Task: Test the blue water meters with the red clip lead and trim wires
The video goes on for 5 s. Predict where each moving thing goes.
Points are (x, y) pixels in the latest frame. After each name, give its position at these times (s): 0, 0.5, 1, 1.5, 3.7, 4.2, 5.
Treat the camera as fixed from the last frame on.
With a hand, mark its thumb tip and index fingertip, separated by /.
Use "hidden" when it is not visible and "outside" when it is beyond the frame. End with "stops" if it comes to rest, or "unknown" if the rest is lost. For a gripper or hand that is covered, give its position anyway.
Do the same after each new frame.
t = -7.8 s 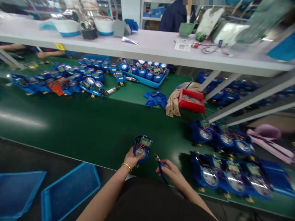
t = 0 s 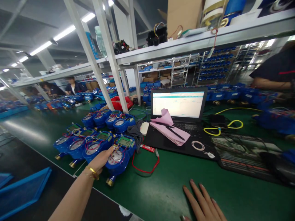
blue water meter: (121, 155) (118, 173) (128, 178) (131, 177) (128, 176) (125, 175) (133, 178)
red clip lead: (147, 161) (149, 160) (156, 148) (149, 151) (149, 152) (147, 158) (142, 160)
left hand: (117, 143)/(120, 151) (113, 163)/(118, 169) (129, 162)/(127, 171) (126, 181)/(130, 178) (97, 188)/(99, 174) (136, 179)/(141, 183) (140, 189)/(129, 164)

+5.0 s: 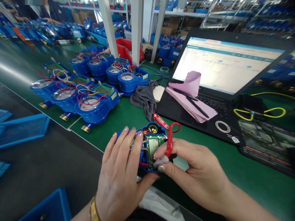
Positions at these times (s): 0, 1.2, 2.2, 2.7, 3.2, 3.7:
left hand: (156, 167)/(143, 137) (155, 166)/(143, 136) (145, 160)/(141, 134) (147, 162)/(140, 136) (154, 165)/(142, 137) (152, 164)/(142, 136)

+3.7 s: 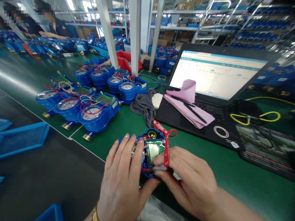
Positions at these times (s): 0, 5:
blue water meter: (144, 153) outside
right hand: (159, 170)/(156, 170) outside

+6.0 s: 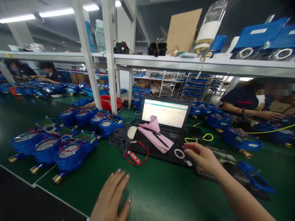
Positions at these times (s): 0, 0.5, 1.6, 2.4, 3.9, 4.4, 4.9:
blue water meter: (75, 151) (75, 151) (128, 189) (134, 189) (132, 185) (130, 184) (131, 183)
red clip lead: (137, 153) (134, 159) (147, 158) (152, 160) (144, 170) (141, 171) (141, 171)
left hand: (119, 193)/(121, 173) (71, 163)/(51, 152) (112, 206)/(121, 168) (133, 206)/(128, 170) (134, 203)/(128, 168) stops
right hand: (186, 151)/(184, 147) (135, 154)/(136, 153) (150, 163)/(161, 161) (152, 179)/(157, 167) (142, 189)/(143, 195) (142, 186)/(143, 194) (142, 186)/(143, 194)

